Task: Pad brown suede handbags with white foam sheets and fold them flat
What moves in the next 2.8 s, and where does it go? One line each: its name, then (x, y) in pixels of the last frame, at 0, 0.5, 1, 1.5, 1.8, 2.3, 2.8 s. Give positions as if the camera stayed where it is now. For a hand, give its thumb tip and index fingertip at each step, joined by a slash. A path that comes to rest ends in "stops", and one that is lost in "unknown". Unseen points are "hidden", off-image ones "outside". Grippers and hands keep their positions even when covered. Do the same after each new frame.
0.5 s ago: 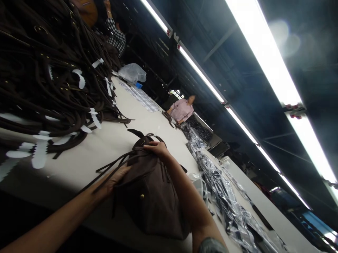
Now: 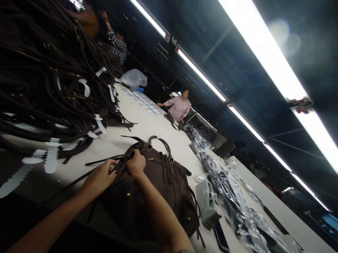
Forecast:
brown suede handbag: (151, 193) (149, 199) (143, 206) (142, 204) (142, 205) (143, 201) (139, 191)
left hand: (120, 169)/(118, 166) (121, 187)/(123, 189) (107, 198)/(110, 192) (108, 197)/(110, 192) (109, 197)/(110, 193) (109, 190)/(111, 188) (121, 162)/(117, 160)
right hand: (130, 162)/(133, 154) (143, 154)/(142, 150) (133, 153)/(132, 150) (138, 154)/(137, 155) (139, 153)/(138, 155) (143, 137)/(142, 139) (131, 141)/(143, 139)

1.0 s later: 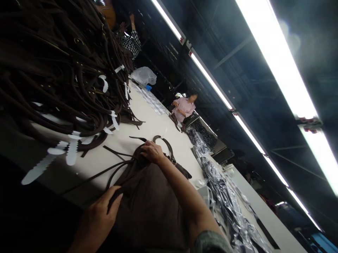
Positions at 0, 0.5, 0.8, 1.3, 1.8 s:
brown suede handbag: (151, 207) (150, 205) (149, 206) (151, 202) (147, 192)
left hand: (120, 196)/(121, 190) (121, 195)/(121, 190) (121, 195)/(121, 191) (123, 189)/(123, 186) (137, 163)/(133, 160)
right hand: (142, 153)/(142, 150) (147, 154)/(145, 155) (148, 153)/(146, 155) (153, 138)/(152, 140) (142, 141)/(152, 139)

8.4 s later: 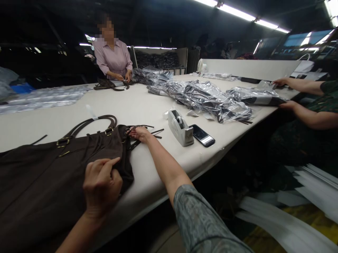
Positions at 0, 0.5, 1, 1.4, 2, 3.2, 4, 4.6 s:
brown suede handbag: (58, 186) (56, 192) (46, 197) (39, 205) (49, 200) (16, 207) (33, 199) outside
left hand: (111, 172)/(119, 161) (113, 174)/(105, 170) (119, 180)/(121, 167) (119, 181)/(120, 174) (120, 174)/(124, 170) (120, 178)/(126, 170) (121, 185)/(130, 172) (28, 243)/(35, 209)
right hand: (131, 132)/(129, 131) (127, 150)/(130, 154) (121, 166)/(121, 164) (129, 192)/(123, 191) (122, 196)/(130, 190) (116, 136)/(114, 141) (119, 129)/(126, 122) (118, 143)/(118, 141)

